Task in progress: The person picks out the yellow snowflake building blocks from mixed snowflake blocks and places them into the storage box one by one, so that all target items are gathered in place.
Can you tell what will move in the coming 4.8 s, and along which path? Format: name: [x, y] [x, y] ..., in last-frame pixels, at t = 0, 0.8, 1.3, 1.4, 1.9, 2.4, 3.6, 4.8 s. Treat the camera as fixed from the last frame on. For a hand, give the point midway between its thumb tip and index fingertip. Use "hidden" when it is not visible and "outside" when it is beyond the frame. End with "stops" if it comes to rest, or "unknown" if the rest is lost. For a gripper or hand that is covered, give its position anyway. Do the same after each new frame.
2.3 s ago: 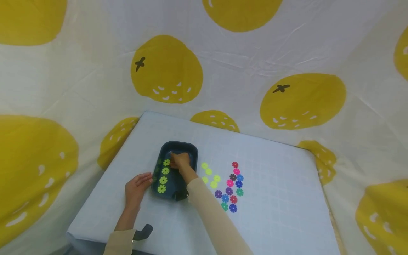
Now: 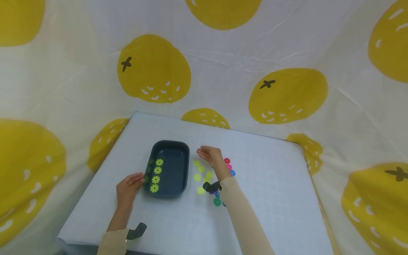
yellow snowflake block: [210, 175] [210, 175] [210, 175] [210, 175] [209, 175] [209, 174] [204, 158] [175, 146]
right hand: [201, 147] [215, 163] [216, 166] [216, 168] [210, 173] [209, 174] [205, 157] [176, 145]

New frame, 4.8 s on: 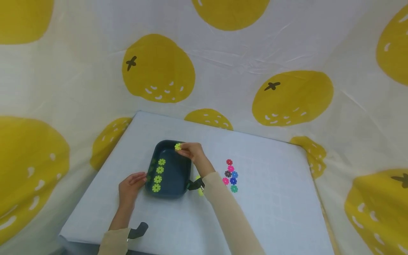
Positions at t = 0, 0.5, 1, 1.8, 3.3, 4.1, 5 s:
yellow snowflake block: [178, 147] [172, 150] [168, 153] [163, 155] stops
right hand: [178, 146] [172, 148] [170, 152] [167, 153] [185, 143] [207, 154] [204, 162]

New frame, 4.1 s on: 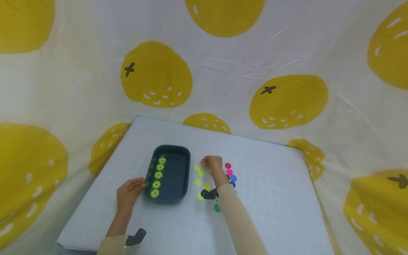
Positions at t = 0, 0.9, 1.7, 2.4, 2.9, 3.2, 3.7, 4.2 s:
yellow snowflake block: [197, 168] [197, 168] [197, 167] [199, 166] [200, 164] [202, 162] [203, 156] [201, 148]
right hand: [205, 158] [202, 165] [197, 169] [200, 166] [202, 165] [203, 162] [205, 156] [203, 147]

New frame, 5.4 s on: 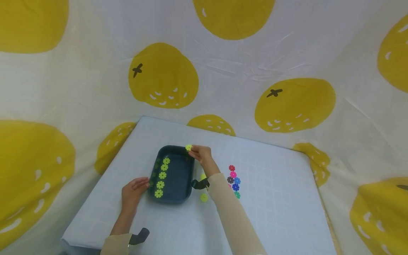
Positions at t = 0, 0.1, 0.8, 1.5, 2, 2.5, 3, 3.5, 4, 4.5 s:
yellow snowflake block: [189, 147] [188, 148] [179, 150] [174, 153] [174, 159] stops
right hand: [190, 147] [189, 148] [179, 149] [175, 153] [179, 158] [179, 159] [181, 157] [181, 155] [177, 151] [194, 148]

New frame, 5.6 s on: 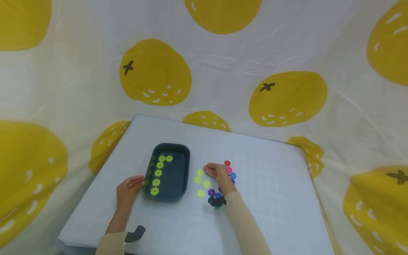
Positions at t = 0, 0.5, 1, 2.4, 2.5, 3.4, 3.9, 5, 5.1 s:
yellow snowflake block: [200, 173] [200, 173] [200, 172] [202, 165] [204, 163] [203, 150] [191, 149] [166, 159] [165, 161]
right hand: [207, 165] [207, 168] [201, 172] [204, 165] [205, 162] [204, 149] [192, 147] [168, 158] [168, 159]

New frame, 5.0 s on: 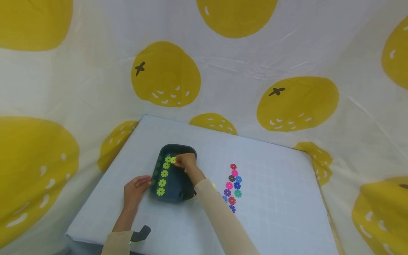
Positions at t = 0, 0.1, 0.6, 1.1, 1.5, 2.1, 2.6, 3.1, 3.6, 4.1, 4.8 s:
right hand: [175, 158] [175, 160] [176, 164] [178, 163] [180, 161] [178, 159] [180, 157] [197, 154] [214, 164] [221, 177] [214, 185]

